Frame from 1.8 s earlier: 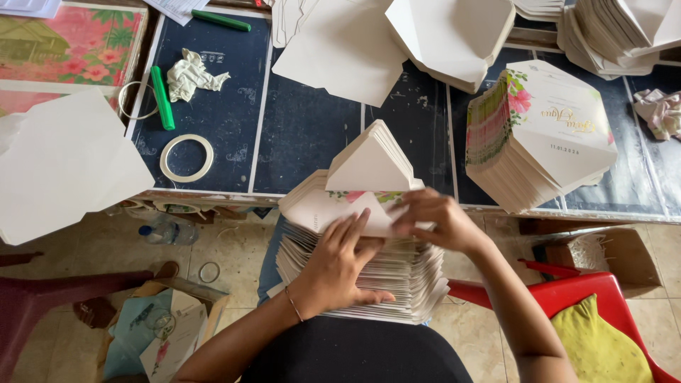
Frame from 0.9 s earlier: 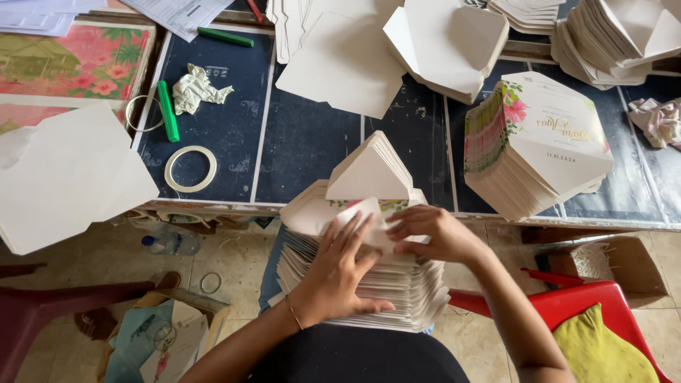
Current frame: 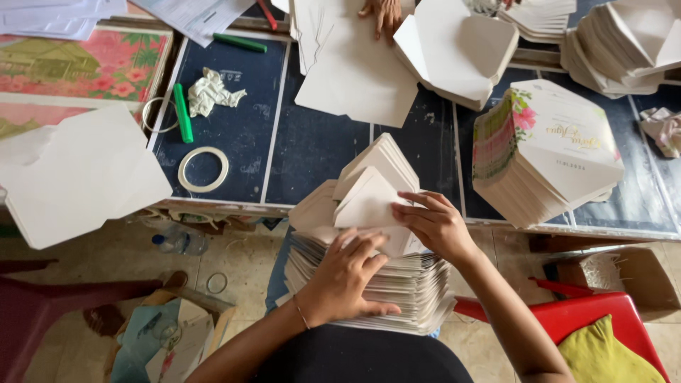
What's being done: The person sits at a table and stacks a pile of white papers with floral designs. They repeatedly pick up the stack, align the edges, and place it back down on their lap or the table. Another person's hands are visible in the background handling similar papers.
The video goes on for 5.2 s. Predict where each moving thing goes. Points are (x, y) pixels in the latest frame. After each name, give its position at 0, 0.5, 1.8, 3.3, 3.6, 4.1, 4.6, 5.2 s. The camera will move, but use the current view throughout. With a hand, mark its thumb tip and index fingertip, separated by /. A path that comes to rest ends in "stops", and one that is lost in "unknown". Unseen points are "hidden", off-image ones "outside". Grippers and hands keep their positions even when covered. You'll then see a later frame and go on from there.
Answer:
left hand: (398, 316)/(385, 258) (403, 316)/(386, 251) (403, 315)/(387, 245) (401, 313)/(380, 259) (400, 311)/(383, 251) (400, 313)/(383, 251) (399, 312)/(382, 243) (395, 280)/(387, 257)
right hand: (396, 222)/(393, 219) (391, 224)/(406, 224) (400, 212)/(392, 186) (413, 201)/(403, 199) (398, 209)/(389, 189) (396, 204)/(395, 185) (395, 206)/(392, 188) (398, 220)/(394, 214)

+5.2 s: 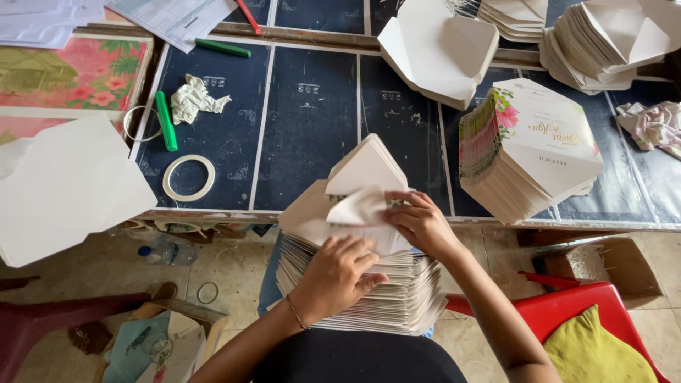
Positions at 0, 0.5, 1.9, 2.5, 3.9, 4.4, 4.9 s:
left hand: (387, 281)/(378, 258) (386, 278)/(372, 252) (387, 279)/(372, 255) (390, 278)/(370, 240) (393, 283)/(378, 236) (395, 284)/(376, 250) (393, 289)/(378, 242)
right hand: (388, 221)/(384, 215) (382, 223)/(384, 222) (392, 206)/(387, 193) (391, 192)/(387, 167) (389, 192)/(391, 198) (384, 203)/(380, 187) (373, 220)/(368, 191)

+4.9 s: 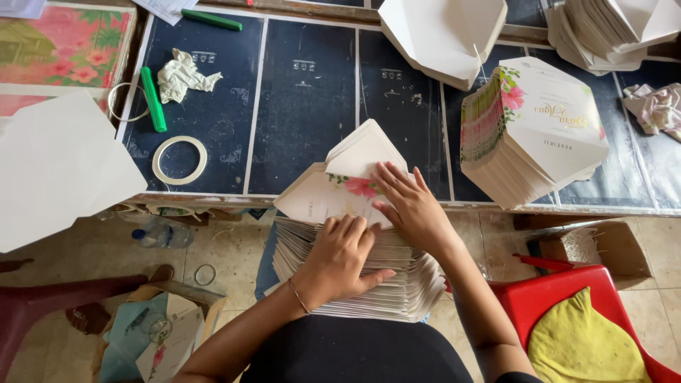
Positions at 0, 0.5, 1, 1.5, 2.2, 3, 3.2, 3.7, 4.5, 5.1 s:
stack of floral-printed envelope papers: (358, 235) (359, 237) (360, 237) (362, 239) (362, 249) (365, 230) (360, 216) (363, 239) (362, 232) (380, 145)
left hand: (393, 276)/(378, 228) (396, 272)/(388, 213) (397, 273)/(376, 222) (396, 273)/(375, 226) (378, 337)/(390, 230) (356, 252)/(358, 186) (364, 212)/(362, 171) (366, 264)/(362, 208) (377, 262)/(360, 199) (398, 134)/(385, 119)
right hand: (373, 205)/(368, 175) (380, 200)/(376, 167) (385, 254)/(379, 222) (380, 237)/(376, 202) (369, 214)/(372, 192) (372, 199)/(378, 197) (362, 192)/(375, 172) (353, 261)/(376, 212) (348, 284)/(372, 202) (380, 182)/(413, 118)

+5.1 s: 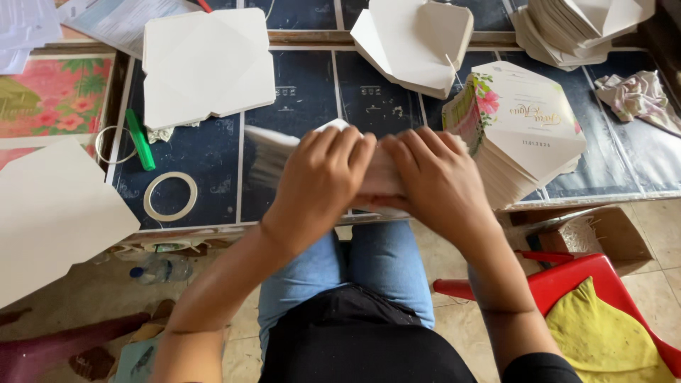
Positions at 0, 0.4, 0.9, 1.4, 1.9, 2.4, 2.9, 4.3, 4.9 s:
stack of floral-printed envelope papers: (360, 168) (354, 148) (352, 151) (355, 153) (355, 146) (374, 164) (577, 82) (518, 109) (518, 109)
left hand: (376, 156)/(361, 143) (337, 111)/(351, 69) (353, 116)/(346, 103) (352, 171)/(342, 131) (370, 150)/(343, 109) (334, 181)/(318, 151) (485, 109)/(464, 59) (303, 163)/(303, 155) (273, 175)/(272, 168)
right hand: (363, 204)/(387, 140) (355, 164)/(364, 72) (345, 148)/(364, 93) (366, 175)/(369, 131) (365, 156)/(376, 111) (443, 177)/(462, 157) (554, 142)/(569, 147) (566, 97)/(605, 81) (365, 44)/(370, 40)

